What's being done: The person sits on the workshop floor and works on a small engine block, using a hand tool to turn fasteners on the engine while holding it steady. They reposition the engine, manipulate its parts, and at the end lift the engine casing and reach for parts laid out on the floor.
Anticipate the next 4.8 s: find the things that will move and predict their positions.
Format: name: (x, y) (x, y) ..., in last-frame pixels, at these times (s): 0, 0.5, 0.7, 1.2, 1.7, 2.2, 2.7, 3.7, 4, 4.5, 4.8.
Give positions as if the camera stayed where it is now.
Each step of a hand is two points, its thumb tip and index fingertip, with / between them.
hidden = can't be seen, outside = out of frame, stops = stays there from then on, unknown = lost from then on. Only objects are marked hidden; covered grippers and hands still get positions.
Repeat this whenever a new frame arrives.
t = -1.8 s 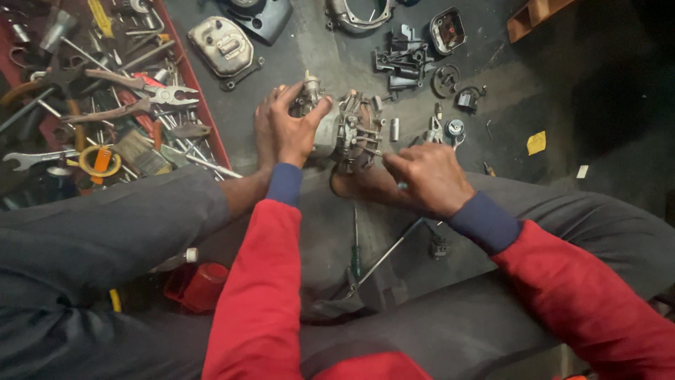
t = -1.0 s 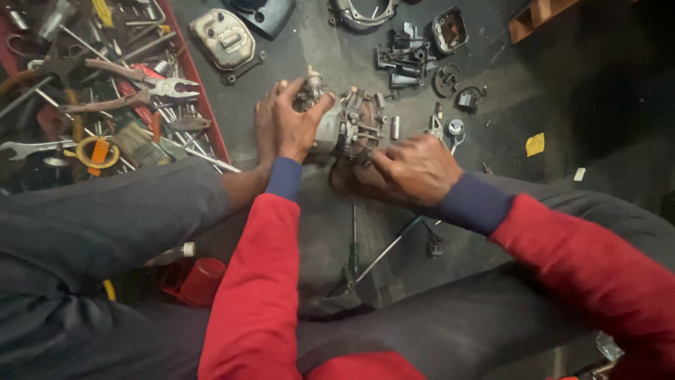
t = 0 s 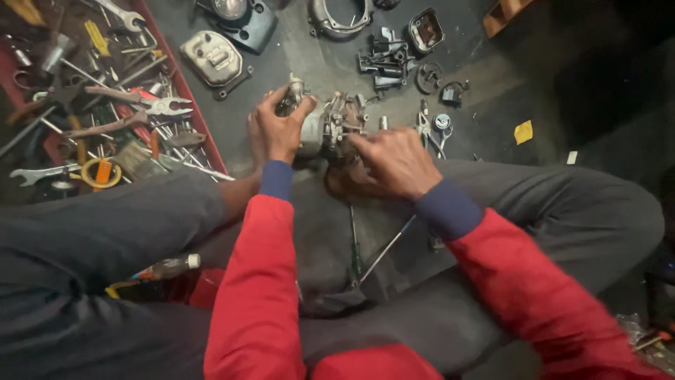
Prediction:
small metal engine block: (326, 127) (317, 127) (298, 120) (287, 122) (278, 128) (285, 127) (322, 100) (317, 128) (310, 133) (313, 129) (317, 130)
small teal-handled key wrench: (361, 142) (384, 180) (393, 195) (415, 230) (425, 235) stops
left hand: (312, 99)/(297, 88) (299, 96)/(291, 90) (278, 94)/(269, 86) (261, 92)/(268, 84) (249, 89)/(250, 89) (252, 88)/(251, 90) (273, 78)/(272, 73) (298, 93)/(290, 101) (286, 118)/(278, 124) (279, 106)/(268, 104) (279, 108)/(268, 104)
right hand: (365, 169)/(356, 142) (448, 104)/(466, 59) (364, 105)/(374, 88) (367, 98)/(370, 91) (445, 76)/(442, 69) (318, 152)/(308, 155) (344, 122)/(355, 104) (326, 146)/(348, 123) (329, 150)/(349, 117) (346, 120)/(352, 106) (398, 32)/(406, 14)

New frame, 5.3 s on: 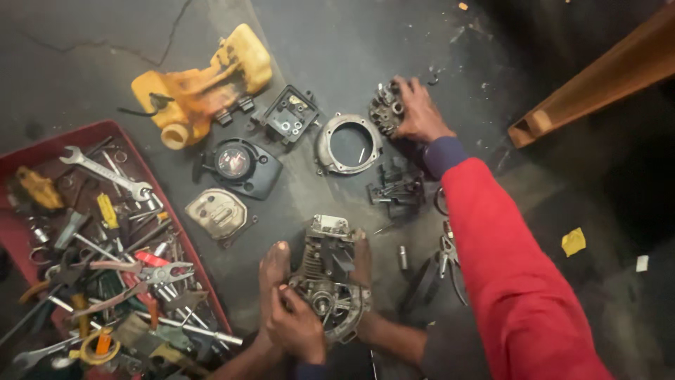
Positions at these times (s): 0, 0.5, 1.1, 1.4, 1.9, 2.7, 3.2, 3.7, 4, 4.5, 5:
small metal engine block: (328, 287) (334, 294) (339, 346) (339, 346) (322, 284) (320, 283) (320, 283) (323, 289) (324, 278) stops
round finned metal flywheel: (392, 110) (435, 229) outside outside outside outside outside outside outside outside outside
left hand: (285, 285)/(280, 285) (309, 281)/(296, 273) (399, 373)/(394, 358) (346, 353)/(345, 340) (319, 295)/(321, 295) (325, 322)/(322, 310) (320, 320)/(326, 308) (329, 318)/(339, 298) (322, 301)/(318, 276) (325, 303)/(301, 292) (327, 307)/(310, 298)
right hand: (392, 137)/(396, 76) (450, 254)/(426, 187) outside/(429, 369) outside outside outside outside outside outside outside outside

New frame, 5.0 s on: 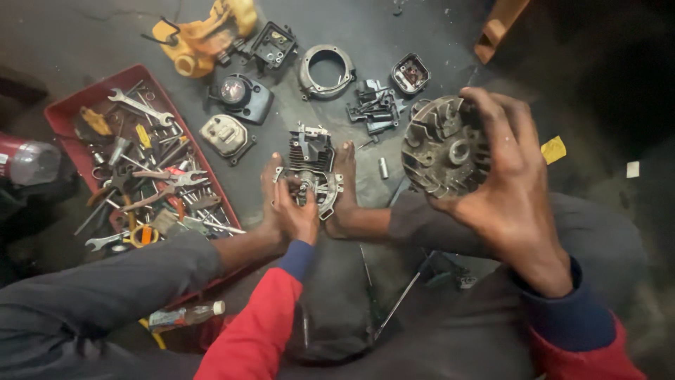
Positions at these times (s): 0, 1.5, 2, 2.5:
small metal engine block: (309, 174) (309, 175) (298, 165) (295, 163)
round finned metal flywheel: (448, 148) hidden (494, 279) (495, 277)
left hand: (309, 189)/(295, 181) (306, 196)/(305, 186) (295, 195)/(279, 171) (292, 188)/(281, 183)
right hand: (431, 188)/(466, 89) (533, 257)/(618, 237) (474, 285)/(525, 276) (474, 287)/(523, 272)

